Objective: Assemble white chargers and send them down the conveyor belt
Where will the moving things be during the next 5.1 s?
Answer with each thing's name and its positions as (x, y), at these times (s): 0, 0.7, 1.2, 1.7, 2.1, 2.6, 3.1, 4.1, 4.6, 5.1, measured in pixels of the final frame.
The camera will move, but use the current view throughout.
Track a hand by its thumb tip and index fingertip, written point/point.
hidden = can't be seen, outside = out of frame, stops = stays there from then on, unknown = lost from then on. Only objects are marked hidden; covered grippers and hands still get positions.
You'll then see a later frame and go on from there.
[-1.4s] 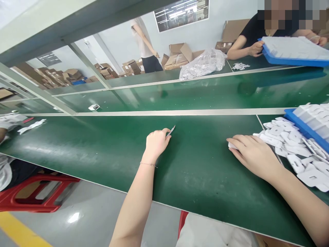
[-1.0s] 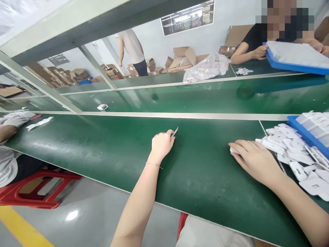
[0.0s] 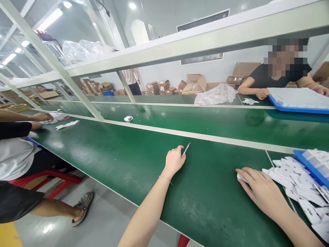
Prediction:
thin metal tool: (186, 150) (187, 150) (188, 148) (186, 149) (180, 145) (177, 143) (177, 142) (175, 142) (173, 149) (173, 149)
white charger body: (129, 119) (129, 119) (129, 119) (129, 119) (129, 119) (129, 119) (129, 119) (129, 119) (161, 119) (180, 119)
white charger cover plate: (242, 178) (243, 177) (242, 177) (243, 176) (242, 176) (242, 178) (242, 176) (243, 173) (247, 178) (252, 186)
left hand: (183, 154)/(183, 148) (185, 153)/(183, 155) (186, 152)/(183, 156) (187, 153)/(183, 152) (180, 147)/(178, 147) (181, 149)/(178, 145) (181, 150)/(177, 145) (178, 148)/(176, 143) (177, 122)/(175, 118) (182, 123)/(180, 119)

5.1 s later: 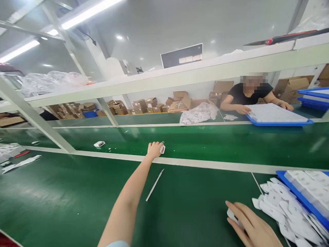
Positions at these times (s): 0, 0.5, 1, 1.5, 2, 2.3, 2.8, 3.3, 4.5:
white charger cover plate: (245, 245) outside outside outside outside outside outside outside outside
left hand: (167, 148)/(165, 144) outside/(196, 238) outside outside outside outside outside outside outside

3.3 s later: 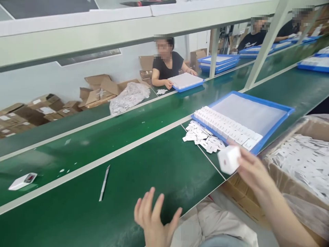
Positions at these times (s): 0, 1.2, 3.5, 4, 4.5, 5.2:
white charger body: (229, 159) (174, 192) (211, 107) hidden hidden hidden
white charger cover plate: (224, 162) (176, 189) hidden hidden hidden hidden
white charger body: (23, 181) (23, 181) (23, 181) (23, 181) (110, 135) hidden
left hand: (174, 202)/(164, 193) (175, 197)/(173, 183) unknown
right hand: (233, 160)/(226, 144) (177, 203)/(169, 177) (209, 99)/(208, 102) unknown

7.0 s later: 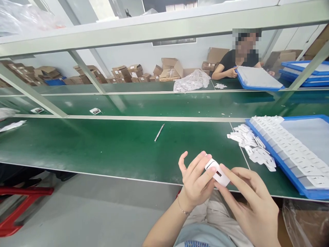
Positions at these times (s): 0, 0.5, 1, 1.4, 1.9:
white charger body: (213, 169) (211, 171) (219, 179) (215, 173) (214, 173)
left hand: (212, 174)/(216, 170) (215, 174)/(214, 171) (215, 180)/(222, 181) (212, 178)/(221, 180) (215, 177)/(210, 167)
right hand: (223, 180)/(220, 165) (219, 182)/(216, 163) (225, 184)/(214, 161) (221, 174)/(212, 159) (225, 164)/(204, 157)

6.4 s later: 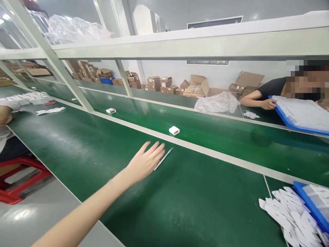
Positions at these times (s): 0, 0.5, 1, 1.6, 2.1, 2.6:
white charger body: (174, 130) (184, 132) outside hidden hidden hidden
left hand: (159, 162)/(164, 155) (189, 136)/(188, 131) outside/(229, 242) unknown

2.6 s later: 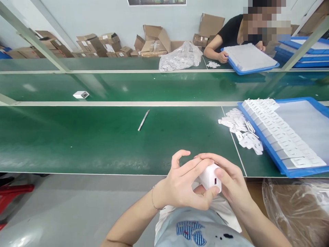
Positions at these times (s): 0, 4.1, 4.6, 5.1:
white charger body: (81, 95) (81, 95) (144, 76) (168, 132)
left hand: (213, 181)/(217, 167) (136, 112)/(140, 103) (154, 92)/(152, 89) (182, 148)/(177, 130)

